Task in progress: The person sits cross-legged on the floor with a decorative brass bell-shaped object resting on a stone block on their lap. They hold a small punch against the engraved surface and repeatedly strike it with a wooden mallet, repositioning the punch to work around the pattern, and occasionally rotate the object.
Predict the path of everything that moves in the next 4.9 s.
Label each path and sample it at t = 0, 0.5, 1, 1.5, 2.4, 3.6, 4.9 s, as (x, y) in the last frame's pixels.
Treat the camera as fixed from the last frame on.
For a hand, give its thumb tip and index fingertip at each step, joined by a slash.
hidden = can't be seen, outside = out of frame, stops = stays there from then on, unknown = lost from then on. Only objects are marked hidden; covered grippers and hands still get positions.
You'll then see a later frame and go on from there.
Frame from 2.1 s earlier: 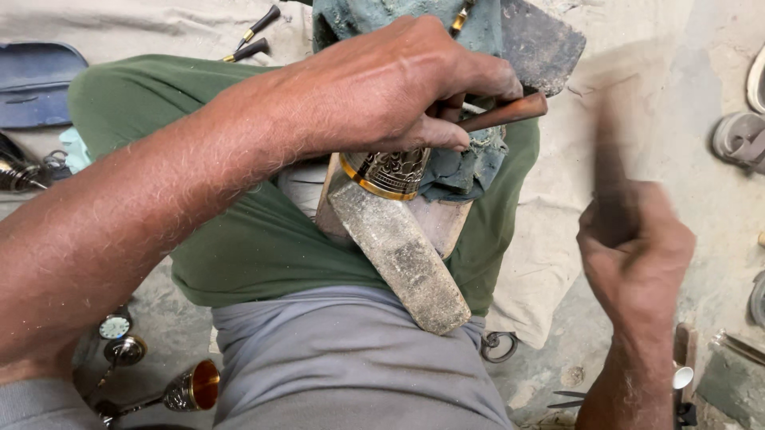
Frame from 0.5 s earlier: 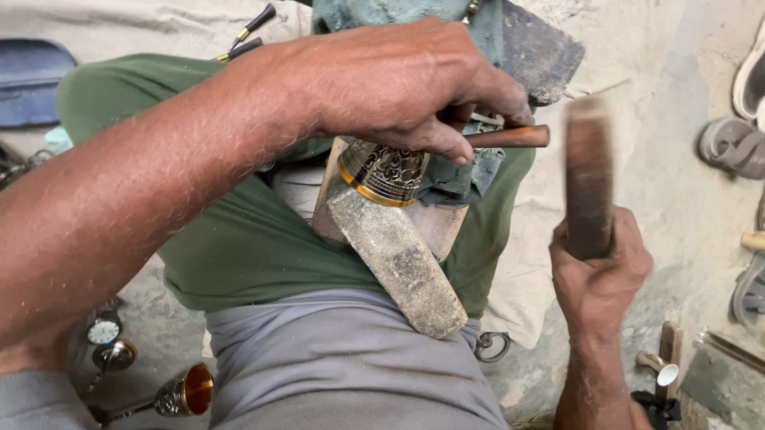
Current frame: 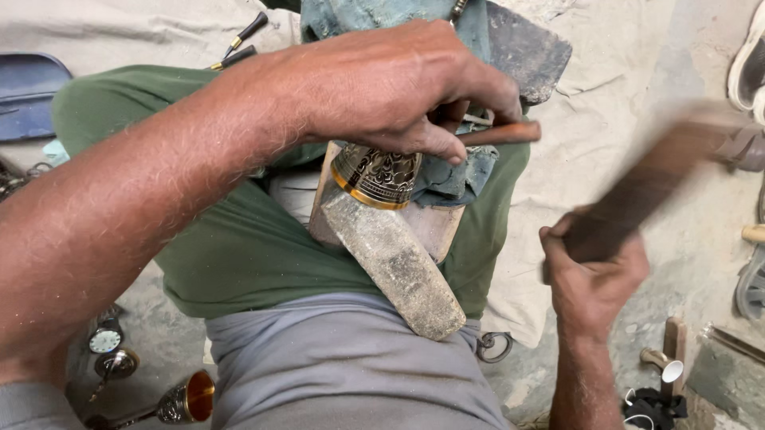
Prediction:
small wooden-handled punch: (493, 135) (493, 136) (439, 98) (358, 132) (455, 178) stops
dark wooden mallet stick: (639, 191) (648, 214) (551, 186) (447, 125) (615, 243) (678, 281) (663, 277)
left hand: (454, 168)/(513, 119) (450, 165)/(503, 121) (419, 147)/(465, 72) (355, 164)/(361, 109) (419, 197)/(451, 157) (423, 197)/(453, 163) (415, 202)/(453, 170)
right hand: (556, 227)/(576, 221) (561, 222)/(595, 212) (483, 236)/(500, 212) (427, 219)/(434, 183) (524, 293)/(558, 273) (542, 296)/(564, 293) (549, 288)/(572, 283)

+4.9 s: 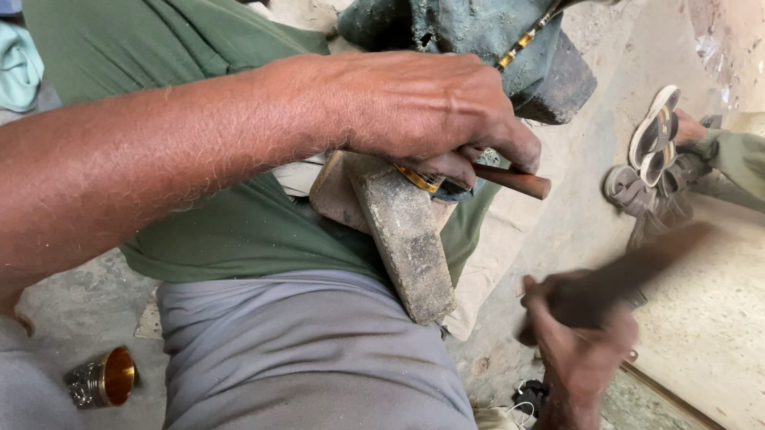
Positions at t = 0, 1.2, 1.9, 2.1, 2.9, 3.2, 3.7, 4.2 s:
small wooden-handled punch: (504, 178) (503, 174) (510, 143) (436, 17) (491, 121) (487, 119) (492, 125) (492, 126)
dark wooden mallet stick: (619, 282) (674, 299) (648, 310) (562, 316) (599, 231) (611, 191) (569, 161) (604, 173)
left hand: (461, 189)/(509, 166) (465, 185)/(507, 156) (501, 176)/(574, 143) (442, 72)/(436, 23) (477, 148)/(509, 103) (470, 147)/(506, 105) stops
right hand: (527, 284)/(548, 281) (562, 281)/(584, 279) (533, 282)/(551, 283) (524, 292)/(555, 287) (530, 257)/(568, 228) (541, 233)/(561, 221) (567, 217)/(583, 210) (574, 212)/(598, 192)

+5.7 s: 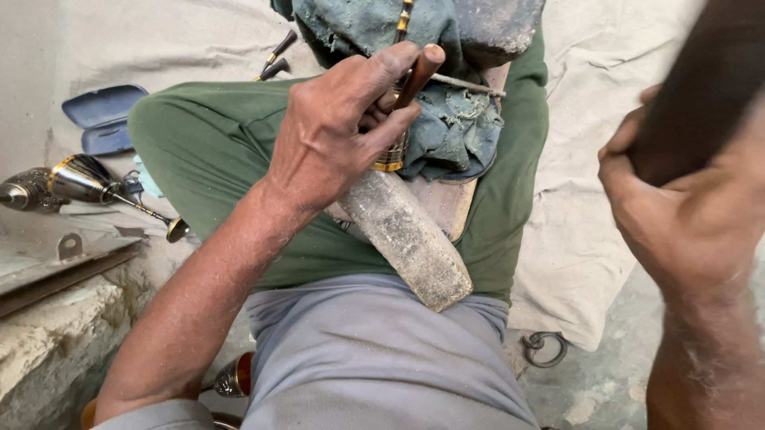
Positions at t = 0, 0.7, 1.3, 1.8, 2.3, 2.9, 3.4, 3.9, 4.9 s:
small wooden-handled punch: (415, 80) (418, 85) (418, 89) (416, 90) (429, 91) (244, 82) hidden hidden (367, 87)
dark wooden mallet stick: (705, 84) (663, 73) (606, 77) (653, 84) (692, 93) (593, 184) (571, 199) (528, 185) (528, 2)
left hand: (414, 111)/(415, 46) (413, 116)/(419, 58) (412, 120)/(421, 61) (415, 116)/(413, 68) (422, 130)/(424, 70) (313, 129)/(284, 84) unknown
right hand: (596, 145)/(622, 96) (615, 136)/(632, 103) (628, 148)/(632, 135) (623, 154)/(644, 147) (596, 158)/(611, 134) (528, 239)/(548, 209) (521, 249)/(540, 220) (497, 240)/(507, 208) (650, 43)/outside

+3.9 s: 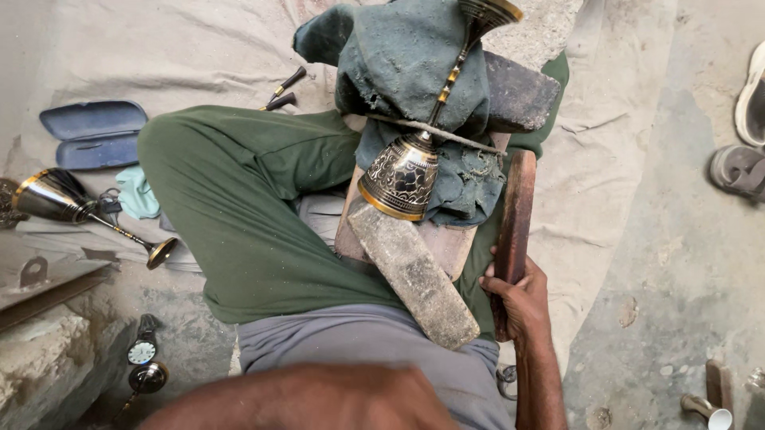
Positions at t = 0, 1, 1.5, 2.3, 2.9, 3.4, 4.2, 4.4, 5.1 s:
small wooden-handled punch: hidden (407, 151) (409, 138) (410, 133) (411, 134) (413, 134) (450, 115) (446, 115) (455, 125)
dark wooden mallet stick: (513, 233) (551, 101) (576, 95) (523, 90) (531, 113) (563, 100) (659, 222) (661, 162) (613, 141)
right hand: (484, 282)/(493, 253) (646, 149)/(659, 122) (662, 158)/(667, 103) (654, 146)/(654, 81) (645, 134)/(638, 99) (644, 148)/(637, 114) (644, 175)/(662, 149) (592, 198)/(626, 167) (608, 198)/(634, 167)

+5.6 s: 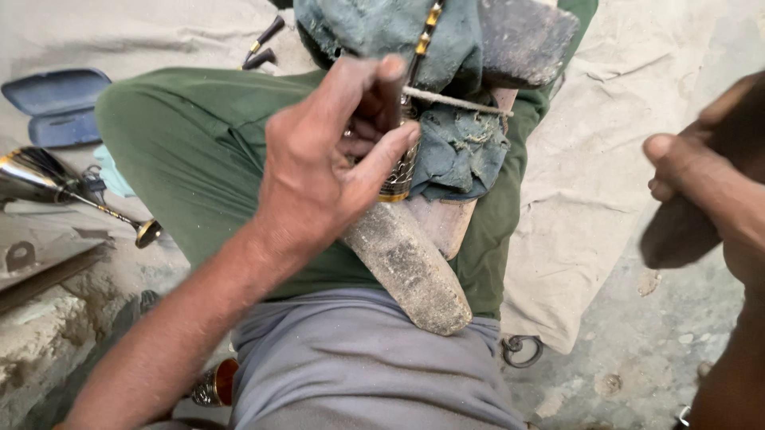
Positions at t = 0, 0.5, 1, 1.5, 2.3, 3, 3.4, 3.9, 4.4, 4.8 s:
small wooden-handled punch: (391, 98) (378, 121) (395, 104) (346, 81) (466, 121) (465, 114) (464, 105) (465, 101) (461, 92) (461, 91)
dark wooden mallet stick: (717, 179) (662, 78) outside (639, 129) (689, 107) (707, 162) (736, 96) (735, 108) (758, 99) (753, 150)
left hand: (412, 129)/(389, 68) (410, 130)/(377, 104) (417, 121)/(393, 79) (375, 120)/(356, 63) (449, 146)/(474, 98) (445, 146)/(477, 86) (445, 141)/(484, 75) (449, 133)/(479, 62) (447, 129)/(485, 52) (449, 124)/(481, 50)
right hand: (645, 150)/(672, 149) (630, 151)/(668, 123) (638, 128)/(674, 101) (548, 188)/(571, 169) (587, 198)/(606, 178) (601, 200)/(621, 175) (610, 169)/(624, 146) (609, 159)/(634, 129) (626, 157)/(655, 130) (642, 165)/(680, 125)

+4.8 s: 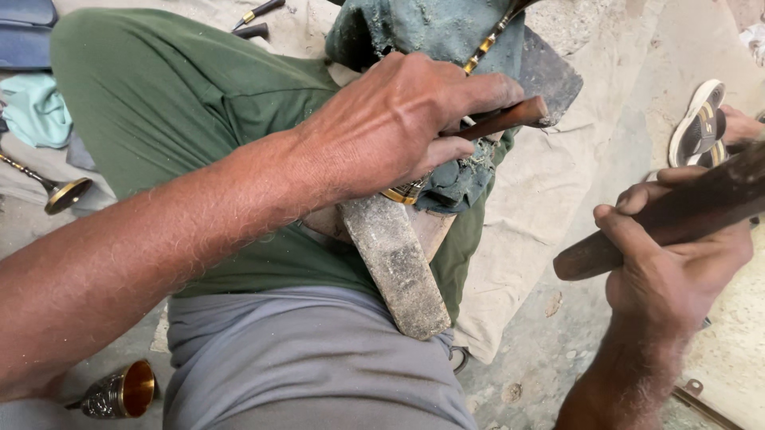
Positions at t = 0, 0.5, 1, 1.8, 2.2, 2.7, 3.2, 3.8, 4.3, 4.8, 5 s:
small wooden-handled punch: (495, 122) (492, 118) (491, 115) (486, 115) (485, 115) (211, 132) (419, 138) (476, 144) (482, 143) (481, 148) (482, 149)
dark wooden mallet stick: (681, 213) (690, 133) (704, 153) (694, 130) (704, 213) (599, 257) (609, 243) (681, 237) (708, 195) (600, 187) (627, 193)
left hand: (472, 147)/(525, 93) (469, 149)/(521, 86) (477, 135)/(514, 86) (465, 146)/(497, 82) (466, 146)/(497, 81) (223, 134)/(207, 99) (409, 172)/(418, 118) (458, 172)/(487, 115) (463, 173)/(494, 115) (463, 168)/(498, 123) (459, 171)/(505, 125)
right hand: (602, 211)/(636, 185) (600, 211)/(634, 174) (606, 213)/(633, 184) (617, 206)/(658, 179) (630, 199)/(679, 164) (486, 223)/(513, 223) (507, 225)/(533, 218) (586, 228)/(628, 216) (619, 231)/(639, 222) (582, 244)/(617, 220) (579, 247)/(613, 224)

